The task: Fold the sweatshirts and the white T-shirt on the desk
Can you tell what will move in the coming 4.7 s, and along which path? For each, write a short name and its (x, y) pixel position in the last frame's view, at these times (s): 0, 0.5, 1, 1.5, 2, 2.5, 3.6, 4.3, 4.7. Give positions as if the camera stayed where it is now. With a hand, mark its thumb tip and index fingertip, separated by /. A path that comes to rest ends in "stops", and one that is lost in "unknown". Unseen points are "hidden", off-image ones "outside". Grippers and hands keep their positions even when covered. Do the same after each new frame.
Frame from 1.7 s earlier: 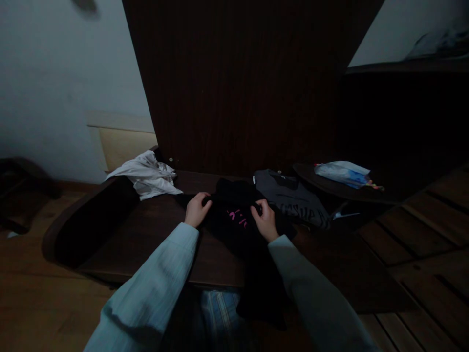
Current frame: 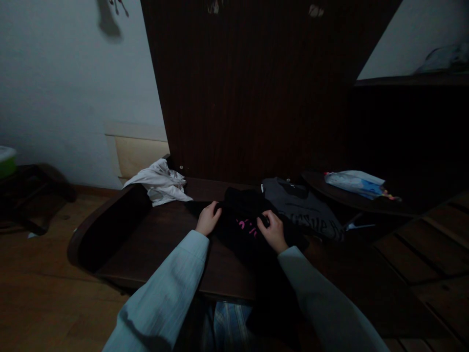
black sweatshirt with pink print: (251, 231) (249, 231) (248, 232) (249, 231) (249, 231) (250, 234) (248, 231) (246, 236) (239, 237)
left hand: (220, 208)/(222, 208) (220, 209)/(223, 208) (220, 209)/(222, 209) (219, 208)/(221, 210) (211, 205)/(214, 205) (223, 204)/(222, 209) (211, 200)/(207, 197) (225, 216)/(229, 208) (194, 197)/(204, 195)
right hand: (260, 218)/(262, 221) (259, 218)/(262, 221) (260, 218)/(263, 220) (259, 218)/(263, 221) (260, 219)/(263, 218) (292, 215)/(300, 211) (295, 212)/(289, 210) (277, 216)/(263, 213) (278, 214)/(269, 209)

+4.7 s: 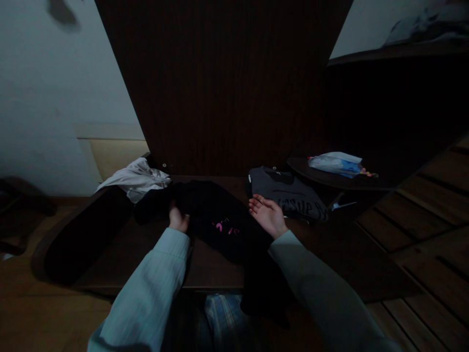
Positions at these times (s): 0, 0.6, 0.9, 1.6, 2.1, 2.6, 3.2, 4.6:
black sweatshirt with pink print: (227, 230) (225, 230) (225, 229) (228, 231) (223, 230) (217, 226) (218, 224) (228, 224)
left hand: (177, 195)/(188, 192) (179, 198)/(185, 195) (180, 196)/(185, 197) (209, 203)/(205, 199) (195, 194)/(190, 200) (165, 188)/(175, 187) (171, 187)/(179, 188) (193, 198)/(189, 198)
right hand: (263, 202)/(254, 199) (239, 215)/(242, 216) (240, 218)/(242, 217) (238, 217)/(241, 216) (234, 237)/(239, 228) (242, 218)/(242, 216) (243, 212)/(243, 209) (274, 196)/(273, 195)

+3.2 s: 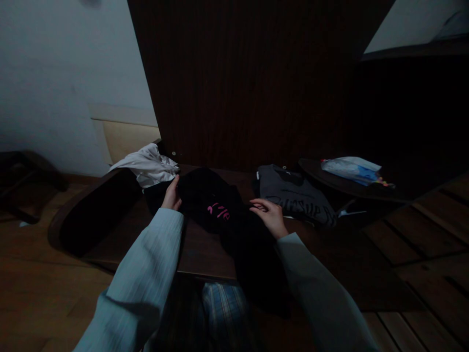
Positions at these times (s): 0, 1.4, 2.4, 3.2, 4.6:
black sweatshirt with pink print: (224, 216) (234, 217) (227, 221) (232, 246) (221, 235)
left hand: (181, 175)/(188, 177) (201, 188)/(197, 187) (211, 195)/(210, 195) (207, 210)/(208, 212) (246, 171)/(257, 165)
right hand: (250, 207)/(250, 204) (283, 195)/(281, 194) (235, 218)/(233, 219) (266, 245)/(259, 246) (237, 180)/(250, 173)

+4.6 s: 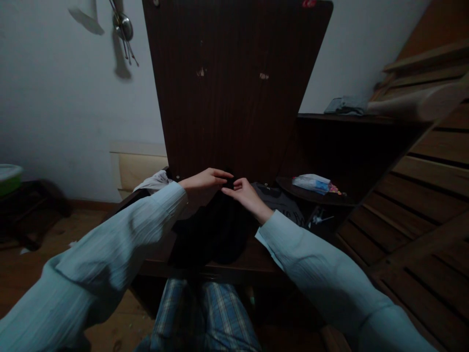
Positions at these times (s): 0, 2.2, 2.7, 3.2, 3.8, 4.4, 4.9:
black sweatshirt with pink print: (214, 225) hidden hidden (194, 202) (204, 214) (209, 243) (211, 250)

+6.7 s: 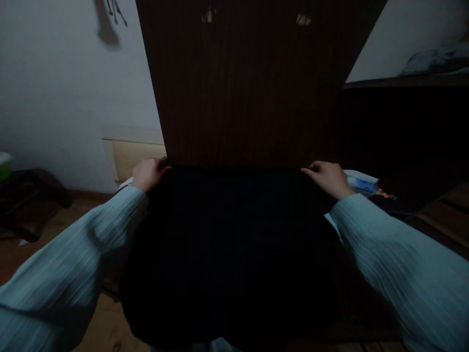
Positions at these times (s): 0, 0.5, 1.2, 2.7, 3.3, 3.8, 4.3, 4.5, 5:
black sweatshirt with pink print: (233, 254) (226, 255) (218, 261) (222, 260) (227, 259) (223, 260) (224, 260) stops
left hand: (169, 166)/(164, 167) (185, 189)/(182, 188) (178, 198)/(179, 187) (182, 203)/(179, 206) (167, 223)/(168, 211) (147, 244)/(155, 226) (143, 245)/(154, 228) (141, 246)/(150, 233) (137, 250)/(144, 243)
right hand: (301, 168)/(308, 170) (230, 197)/(232, 198) (208, 199)/(207, 203) (206, 199)/(205, 203) (204, 199)/(203, 204) (195, 204)/(201, 211) (205, 227)/(211, 228) (208, 229)/(213, 231) (207, 227)/(209, 221)

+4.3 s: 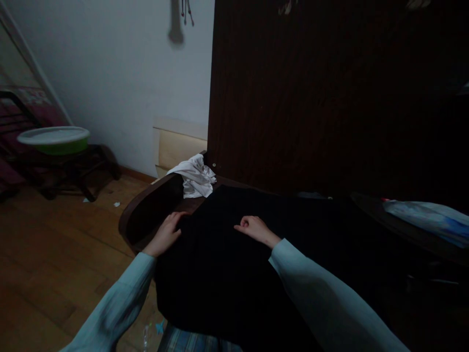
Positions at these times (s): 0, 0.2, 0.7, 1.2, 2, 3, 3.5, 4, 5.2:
black sweatshirt with pink print: (253, 268) (253, 267) (256, 268) (254, 268) (254, 271) (255, 272) (261, 272) (263, 272) (255, 270)
left hand: (179, 231)/(189, 217) (177, 231)/(186, 220) (175, 233)/(181, 228) (174, 233)/(179, 228) (178, 229)/(176, 226) (179, 230)/(177, 225) (177, 233)/(181, 227) stops
right hand: (235, 228)/(241, 231) (239, 231)/(244, 234) (239, 229)/(241, 223) (243, 237)/(235, 230) (246, 238)/(237, 229) (244, 233)/(233, 231) (248, 230)/(245, 232) (249, 236)/(248, 241) (244, 212)/(243, 216)

